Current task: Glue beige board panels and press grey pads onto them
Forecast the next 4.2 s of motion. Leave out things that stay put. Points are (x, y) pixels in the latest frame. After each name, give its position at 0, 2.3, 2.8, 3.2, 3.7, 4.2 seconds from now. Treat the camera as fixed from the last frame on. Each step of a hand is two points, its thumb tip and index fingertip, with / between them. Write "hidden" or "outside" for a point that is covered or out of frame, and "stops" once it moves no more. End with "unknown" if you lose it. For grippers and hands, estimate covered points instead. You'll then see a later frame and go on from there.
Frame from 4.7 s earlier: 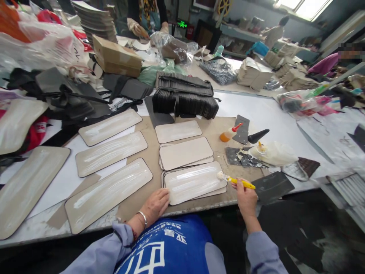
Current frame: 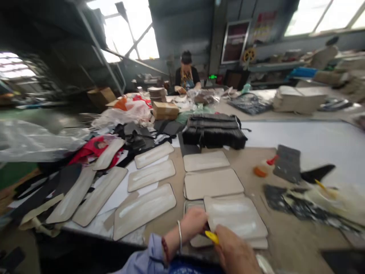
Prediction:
yellow-handled glue brush: (228, 247) hidden hidden hidden (278, 253) (220, 213)
beige board panel: (235, 217) (135, 125) (145, 132) (150, 137) stops
left hand: (214, 220)/(210, 230) (122, 125)/(124, 125) unknown

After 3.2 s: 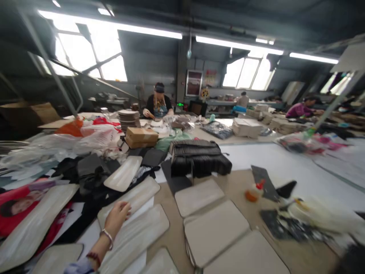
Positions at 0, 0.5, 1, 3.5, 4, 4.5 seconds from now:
yellow-handled glue brush: hidden outside outside (336, 215) (341, 256) outside
left hand: (130, 204)/(128, 206) outside outside unknown

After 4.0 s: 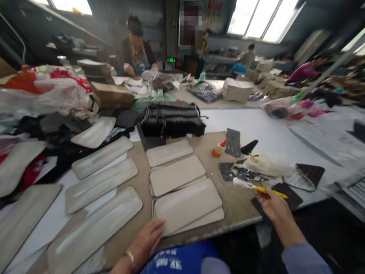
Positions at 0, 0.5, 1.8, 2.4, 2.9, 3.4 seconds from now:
yellow-handled glue brush: (259, 189) (184, 222) (180, 218) (182, 214) (185, 209) (187, 204)
left hand: (159, 237)/(164, 231) (154, 237)/(161, 234) (155, 219)/(156, 212) (150, 222)/(153, 215) unknown
right hand: (264, 187)/(265, 190) (185, 218)/(187, 218) (180, 226)/(173, 219) (177, 222)/(173, 216) unknown

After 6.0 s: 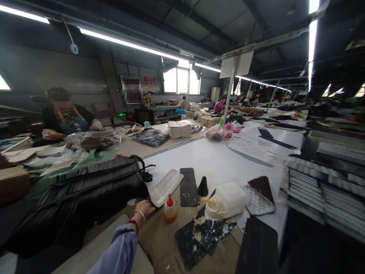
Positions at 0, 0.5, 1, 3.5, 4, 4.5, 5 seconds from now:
yellow-handled glue brush: hidden outside outside (225, 202) outside outside outside
beige board panel: (151, 187) (166, 187) stops

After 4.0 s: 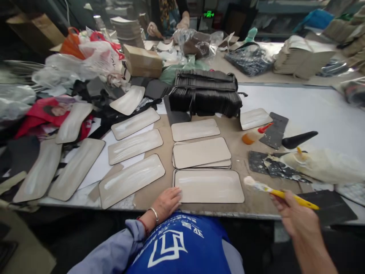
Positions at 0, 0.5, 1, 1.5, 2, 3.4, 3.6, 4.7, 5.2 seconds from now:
yellow-handled glue brush: (268, 172) (200, 179) (248, 192) (207, 201) (260, 201) (276, 217) (255, 213) (214, 200) hidden
beige board panel: (209, 186) (209, 186) (209, 186) (209, 186) (209, 186) (208, 181) (218, 181) (214, 120) (214, 49)
left hand: (179, 202)/(182, 198) (179, 201)/(180, 199) (176, 202)/(180, 197) (174, 200)/(178, 198) (174, 200)/(177, 199) (181, 189)/(183, 191) (192, 178)/(191, 181) (217, 49)/(209, 58) (206, 23)/(201, 32)

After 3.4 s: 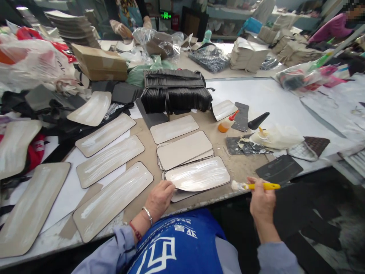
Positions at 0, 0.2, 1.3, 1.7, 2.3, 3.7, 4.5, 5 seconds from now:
yellow-handled glue brush: (256, 186) (241, 188) (207, 190) hidden hidden (236, 166) (188, 190) (237, 172)
beige board panel: (198, 174) (206, 171) (191, 116) (177, 49) (167, 81) stops
left hand: (174, 189)/(176, 190) (182, 175)/(182, 179) (180, 47)/(174, 56) (164, 23)/(162, 32) (152, 110)/(148, 115) (178, 200)/(181, 191) (170, 199)/(175, 191) (172, 198)/(173, 193)
right hand: (264, 180)/(256, 180) (234, 191)/(229, 194) (198, 184)/(192, 184) unknown

